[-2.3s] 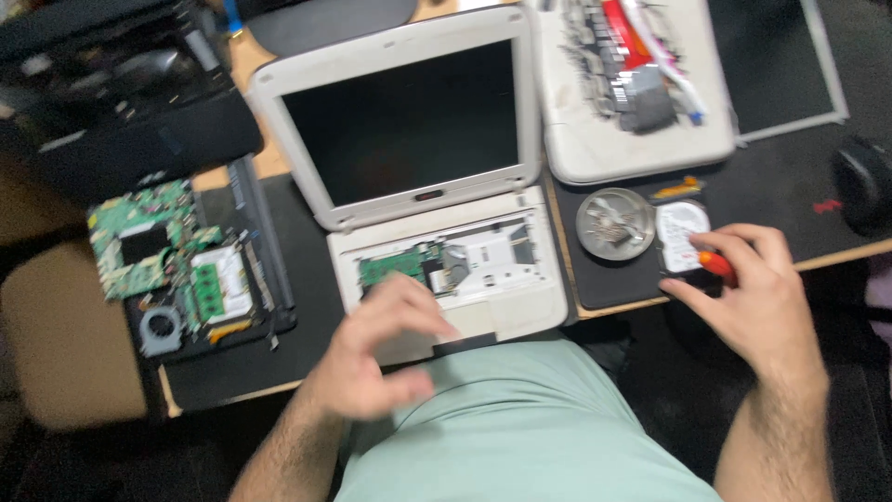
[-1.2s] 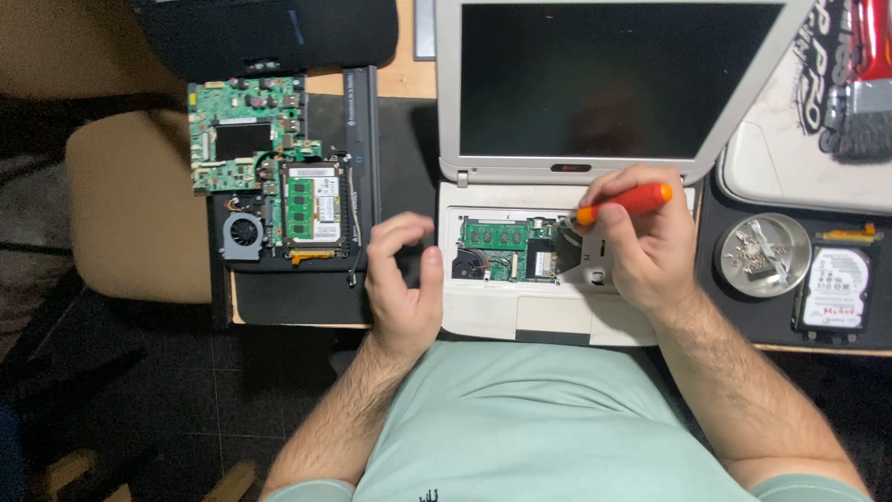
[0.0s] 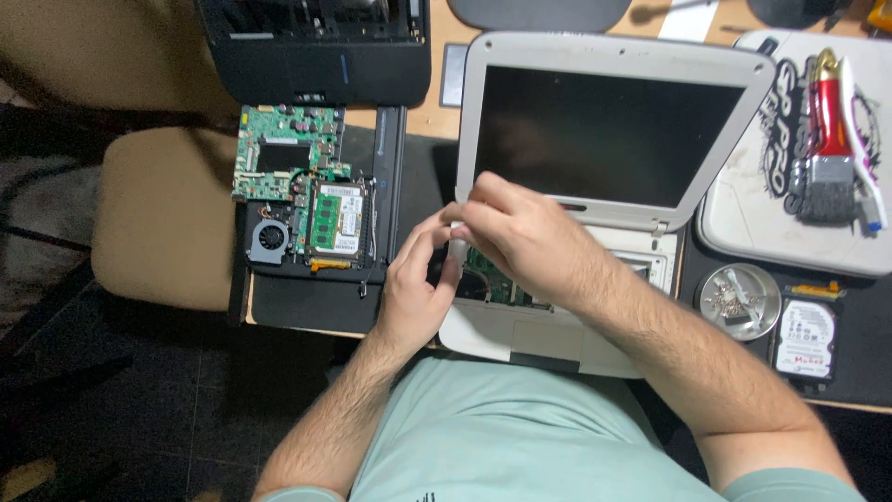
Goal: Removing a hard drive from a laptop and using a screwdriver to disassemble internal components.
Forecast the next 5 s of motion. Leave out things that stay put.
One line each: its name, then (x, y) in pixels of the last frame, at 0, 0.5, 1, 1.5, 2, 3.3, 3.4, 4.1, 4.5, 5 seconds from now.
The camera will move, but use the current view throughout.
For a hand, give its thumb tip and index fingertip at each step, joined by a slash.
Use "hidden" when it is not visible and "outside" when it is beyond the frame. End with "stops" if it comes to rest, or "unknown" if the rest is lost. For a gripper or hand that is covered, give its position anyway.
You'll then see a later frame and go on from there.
red and orange screwdriver: hidden (464, 240) (469, 228) (465, 220) (466, 219) (465, 214) (469, 214) (600, 250) (819, 316) (757, 330)
right hand: (455, 228)/(449, 213) (462, 236)/(441, 247) (456, 241)/(449, 211) (462, 218)/(440, 217) (467, 216)/(445, 198) (470, 210)/(436, 210) (462, 218)/(435, 199) (591, 263)/(579, 227) (793, 310)/(801, 311) (727, 330)/(734, 317)

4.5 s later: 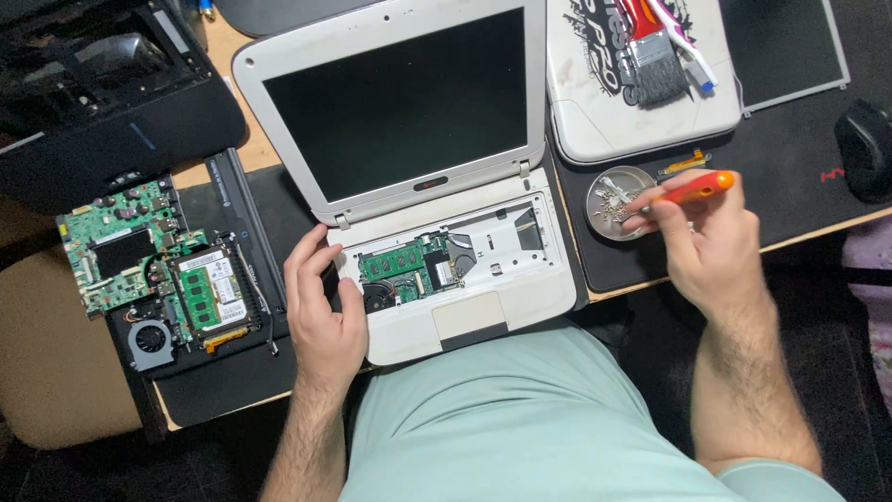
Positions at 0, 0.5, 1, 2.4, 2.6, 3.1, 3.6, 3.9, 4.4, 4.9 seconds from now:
red and orange screwdriver: (686, 192) (634, 232) (484, 271) (476, 273) (484, 283) (478, 277) (473, 273) (482, 275) (473, 275) (475, 283)
left hand: (338, 281)/(337, 249) (333, 281)/(339, 257) (336, 315)/(351, 302) (343, 309)/(355, 299) (341, 310)/(354, 300) (340, 310)/(354, 300) (338, 300)/(336, 275) stops
right hand: (663, 196)/(671, 193) (610, 243)/(613, 227) (479, 282)/(482, 245) (482, 285)/(460, 246) (481, 295)/(487, 260) (477, 284)/(473, 269) (486, 263)/(461, 273) (476, 282)/(466, 276) (483, 268)/(447, 265) (473, 287)/(462, 275)

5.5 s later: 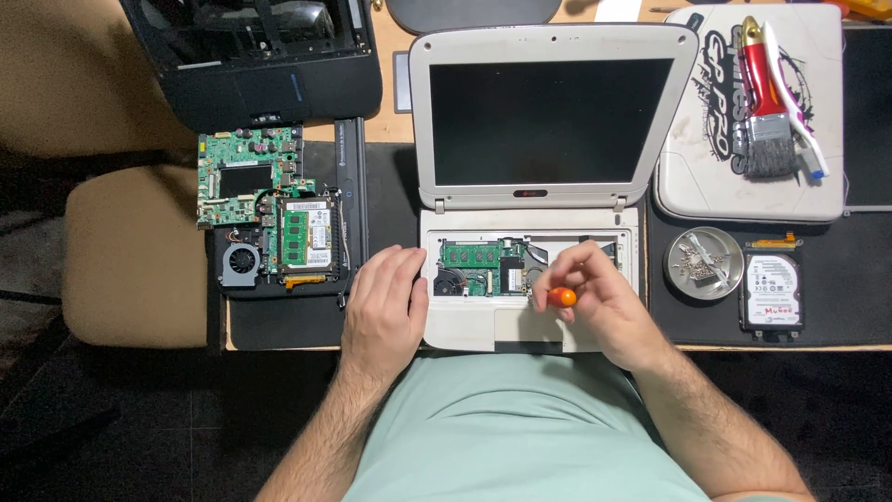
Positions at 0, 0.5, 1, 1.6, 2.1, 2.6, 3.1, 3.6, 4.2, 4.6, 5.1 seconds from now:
red and orange screwdriver: (557, 297) (550, 287) (559, 276) (744, 277) (791, 263) (670, 292) (648, 299) (656, 306) (659, 303) stops
right hand: (580, 296)/(552, 277) (555, 289)/(536, 281) (569, 279)/(536, 245) (712, 280)/(740, 258) (767, 252)/(774, 256) (646, 296)/(701, 263) (647, 301)/(652, 281) (680, 314)/(664, 302) (694, 298)/(646, 297) (698, 296)/(661, 278) (678, 309)/(672, 298)

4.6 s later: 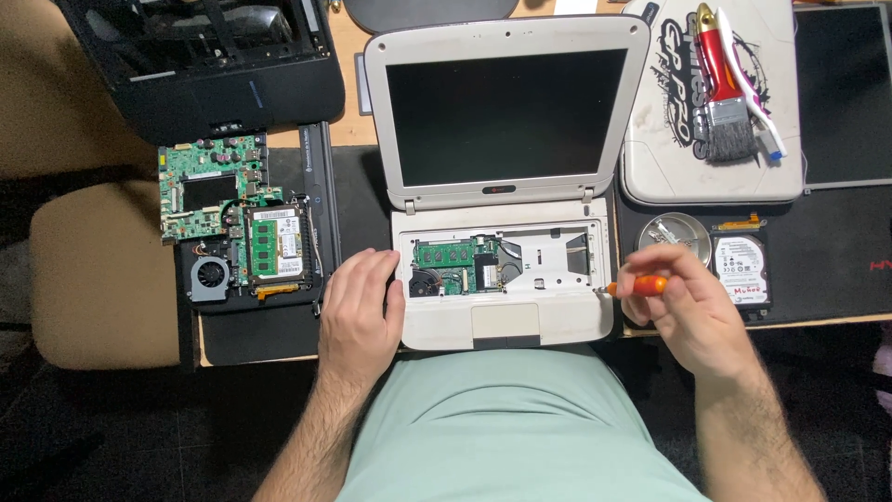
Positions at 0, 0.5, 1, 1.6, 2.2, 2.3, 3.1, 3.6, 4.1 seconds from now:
red and orange screwdriver: (636, 286) (634, 291) (635, 289) (637, 287) (659, 275) (697, 268) (752, 305) (668, 269) (697, 280)
left hand: (391, 281)/(393, 255) (392, 281)/(395, 254) (393, 280)/(395, 253) (397, 280)/(398, 254) (396, 280)/(399, 254) (394, 280)/(396, 254) (393, 277)/(395, 252) (389, 294)/(394, 246) (389, 296)/(389, 281)
right hand: (667, 281)/(632, 266) (649, 296)/(643, 285) (665, 278)/(619, 288) (656, 285)/(619, 276) (671, 278)/(654, 253) (736, 268)/(713, 253) (721, 307)/(708, 298) (617, 275)/(641, 274) (656, 275)/(655, 278)

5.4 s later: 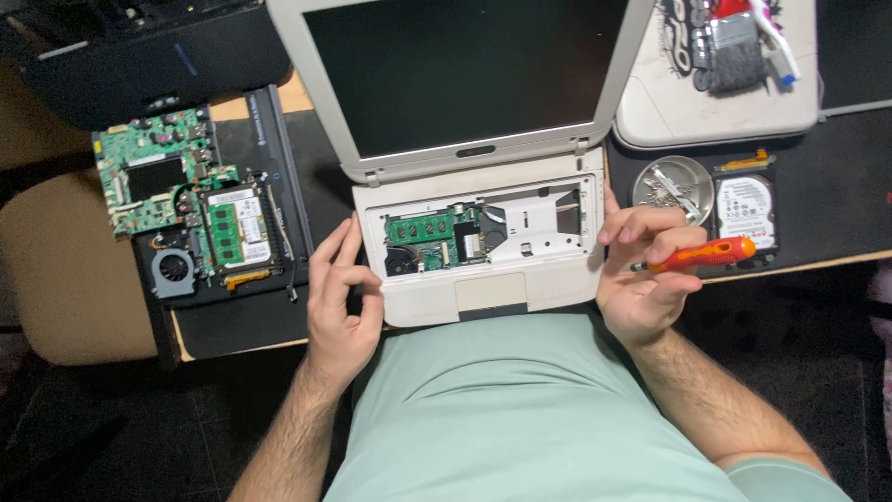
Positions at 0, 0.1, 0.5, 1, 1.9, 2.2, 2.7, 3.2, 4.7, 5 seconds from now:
red and orange screwdriver: (697, 255) (690, 249) (673, 238) (668, 245) (669, 253) (654, 255) (686, 275) (670, 264) (721, 324) (725, 316)
white laptop: (475, 149) (475, 149) (472, 146) (471, 145) (479, 142) (483, 136) (477, 144) (478, 149) (468, 195) (468, 194)
left hand: (372, 281)/(375, 287) (373, 282)/(379, 289) (361, 280)/(378, 280) (368, 274)/(366, 254) (374, 247)/(369, 202) (361, 226)/(377, 192) (362, 233)/(378, 199) (372, 233)/(377, 195) (366, 266)/(354, 218) (343, 267)/(350, 229)
right hand: (706, 289)/(656, 258) (694, 280)/(649, 255) (657, 271)/(637, 246) (608, 257)/(635, 254) (611, 275)/(635, 263) (583, 275)/(623, 266) (600, 301)/(645, 287) (595, 295)/(636, 278) (627, 354)/(681, 327) (624, 342)/(684, 321)

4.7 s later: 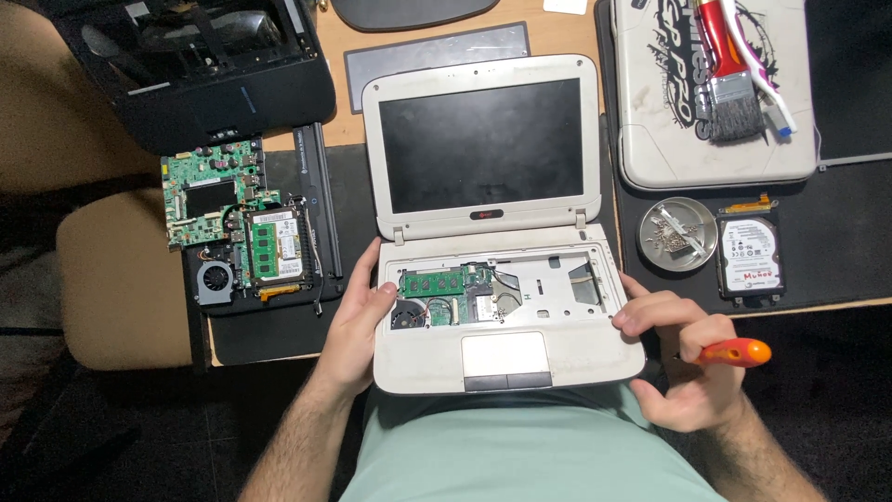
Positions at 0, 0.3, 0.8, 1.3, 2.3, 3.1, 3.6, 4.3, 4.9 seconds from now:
red and orange screwdriver: (725, 354) (729, 347) (749, 330) (715, 284) (766, 380) (715, 296) (727, 302) (693, 290) (675, 254)
white laptop: (488, 224) (488, 224) (491, 220) (492, 218) (500, 314) (494, 280) (496, 286) (496, 316) (498, 340)
left hand: (391, 285)/(382, 241) (370, 285)/(378, 251) (394, 304)/(377, 269) (395, 287)/(378, 255) (384, 368)/(382, 352) (371, 328)/(381, 304) (375, 333)/(386, 321) (393, 365)/(389, 348) (360, 334)/(386, 328)
right hand: (635, 381)/(686, 356) (632, 370)/(690, 350) (650, 337)/(707, 325) (621, 299)/(681, 290) (661, 412)/(719, 392) (640, 317)/(690, 317) (640, 320)/(695, 323) (658, 343)/(681, 327) (673, 268)/(649, 290)

